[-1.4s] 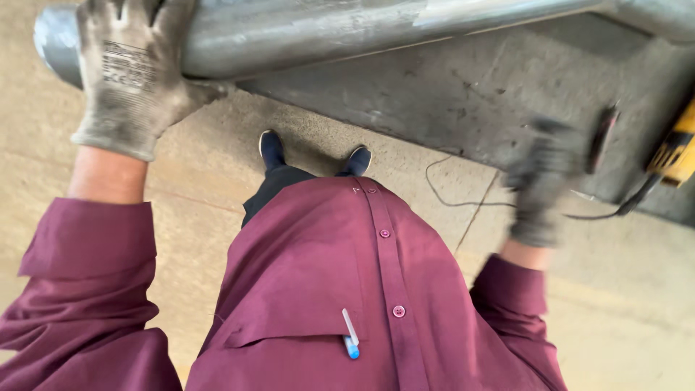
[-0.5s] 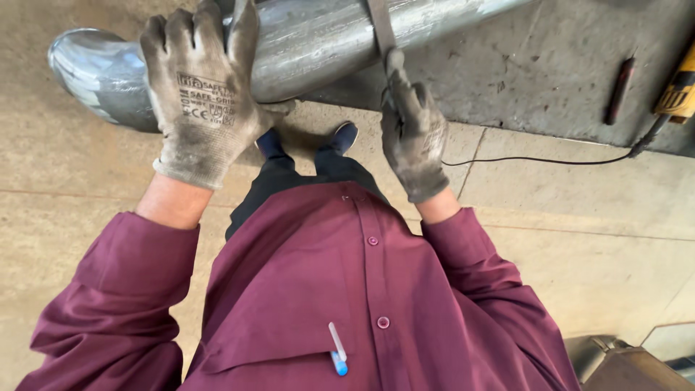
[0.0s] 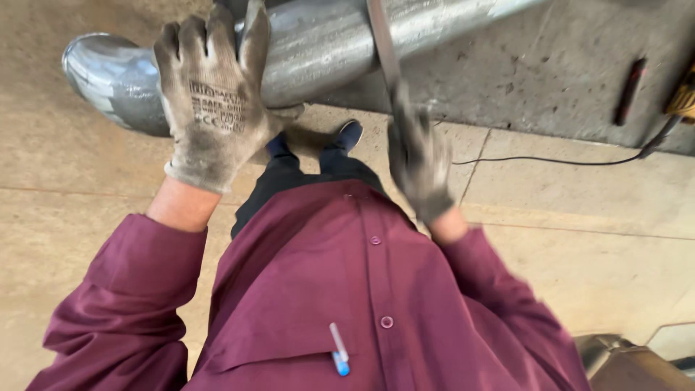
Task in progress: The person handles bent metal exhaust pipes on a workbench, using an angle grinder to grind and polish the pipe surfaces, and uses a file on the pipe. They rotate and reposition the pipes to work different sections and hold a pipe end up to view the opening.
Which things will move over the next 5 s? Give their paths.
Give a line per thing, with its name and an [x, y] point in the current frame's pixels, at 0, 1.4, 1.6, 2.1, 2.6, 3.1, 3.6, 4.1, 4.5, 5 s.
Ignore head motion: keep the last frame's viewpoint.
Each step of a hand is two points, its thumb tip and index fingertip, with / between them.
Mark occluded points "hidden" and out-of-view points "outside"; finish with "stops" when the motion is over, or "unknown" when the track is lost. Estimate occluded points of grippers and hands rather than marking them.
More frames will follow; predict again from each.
long bent steel exhaust pipe: [429, 20] [427, 24] [439, 17] [442, 14] [437, 15] [453, 7] [460, 2] outside outside outside
flat metal hand file: [383, 43] [409, 58] [402, 26] [404, 67] [405, 45] [379, 13] [379, 0] [392, 5] outside [340, 27]
left hand: [294, 108]/[247, 15] [278, 90]/[251, 5] [288, 98]/[255, 5] [252, 72]/outside [271, 81]/outside [295, 97]/outside [296, 91]/outside [301, 90]/outside [300, 79]/outside [304, 80]/outside
right hand: [395, 126]/[403, 88] [406, 120]/[416, 84] [405, 115]/[417, 84] [406, 115]/[413, 76] [405, 114]/[405, 76] [394, 100]/[394, 62] [398, 91]/[404, 52] [403, 87]/[411, 59] [374, 97]/[373, 75] [382, 113]/[379, 92]

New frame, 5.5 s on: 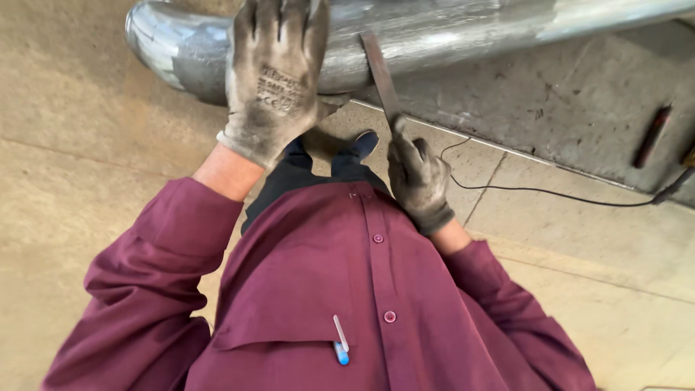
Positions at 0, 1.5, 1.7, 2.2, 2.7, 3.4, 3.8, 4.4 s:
long bent steel exhaust pipe: [500, 24] [496, 5] [508, 8] [483, 13] [502, 11] [507, 7] outside outside
flat metal hand file: [381, 78] [656, 127] outside [443, 5] outside outside outside hidden
left hand: [339, 95]/[308, 1] [552, 5]/outside [525, 10]/outside [343, 79]/outside [343, 67]/outside [382, 65]/outside [512, 15]/outside [410, 62]/outside
right hand: [394, 125]/[402, 92] [580, 164]/[605, 152] [615, 161]/[643, 147] [464, 117]/[467, 84] [444, 88]/[447, 55] [613, 99]/[647, 70] [650, 171]/[674, 163] outside

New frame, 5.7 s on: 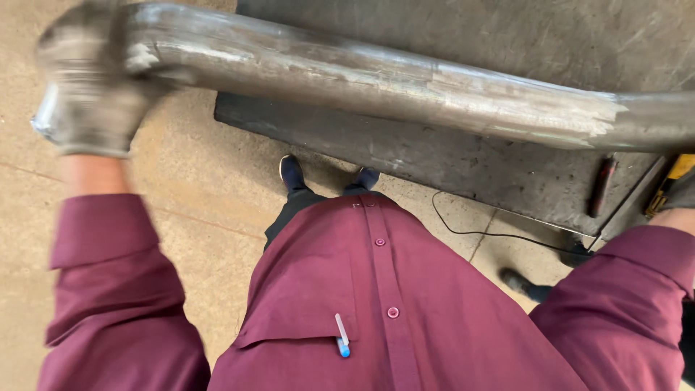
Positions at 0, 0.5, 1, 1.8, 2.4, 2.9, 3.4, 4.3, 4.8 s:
long bent steel exhaust pipe: [418, 90] [394, 83] [349, 68] [402, 147] [518, 141] [592, 36] [554, 31] outside outside
yellow angle grinder: [675, 177] [675, 177] [675, 177] [675, 177] [675, 177] [675, 177] [675, 177] [648, 131] [649, 281]
left hand: [206, 95]/[146, 18] [437, 109]/[485, 101] [181, 115]/[163, 98] [58, 19]/outside [506, 45]/outside [500, 152]/[539, 87] [399, 183]/[424, 149] [378, 203]/[378, 185] [480, 278]/[523, 235]

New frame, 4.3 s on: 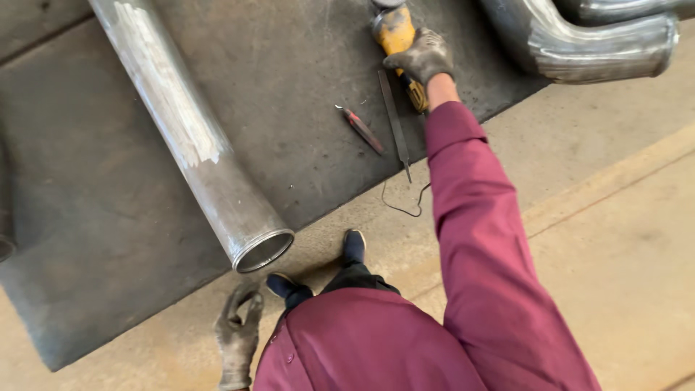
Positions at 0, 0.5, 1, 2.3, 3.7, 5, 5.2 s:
yellow angle grinder: [400, 46] [474, 213] outside [344, 303] [286, 283] [320, 291] [315, 286]
left hand: [259, 297]/[251, 283] [359, 291]/[345, 231] [364, 385]/[391, 336] [262, 284]/[271, 271] [187, 358]/[179, 337] [215, 346]/[207, 324] [215, 344]/[208, 322]
right hand: [386, 62]/[418, 38] [438, 198]/[427, 164] outside/[408, 315] [320, 278]/[339, 258] [255, 292]/[296, 252] [295, 296]/[334, 262] [290, 301]/[327, 263]

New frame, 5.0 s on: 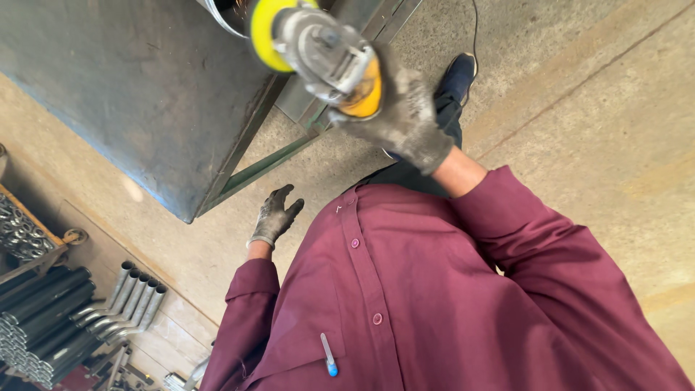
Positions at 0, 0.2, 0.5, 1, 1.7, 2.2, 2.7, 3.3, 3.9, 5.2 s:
yellow angle grinder: [342, 76] [333, 72] [377, 55] [339, 91] [336, 89] [303, 45] [353, 19] [362, 40] [359, 39] [288, 75]
right hand: [333, 113]/[366, 39] [328, 120]/[356, 44] [363, 89]/[400, 28] [337, 123]/[359, 61] [330, 132]/[358, 57] [304, 103]/[323, 18] [325, 70]/outside [362, 55]/[354, 21] [334, 86]/[352, 22] [304, 116]/[313, 39]

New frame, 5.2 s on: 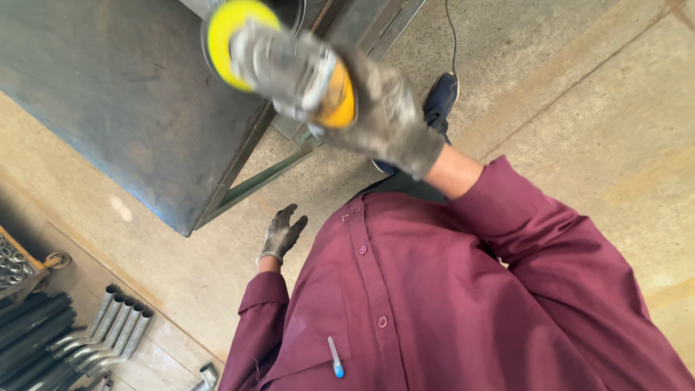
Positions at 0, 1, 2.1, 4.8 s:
yellow angle grinder: [306, 85] [327, 104] outside hidden
left hand: [306, 218]/[294, 206] [319, 196]/[304, 174] [447, 33]/outside unknown
right hand: [319, 124]/[332, 51] [321, 155]/[314, 96] outside outside

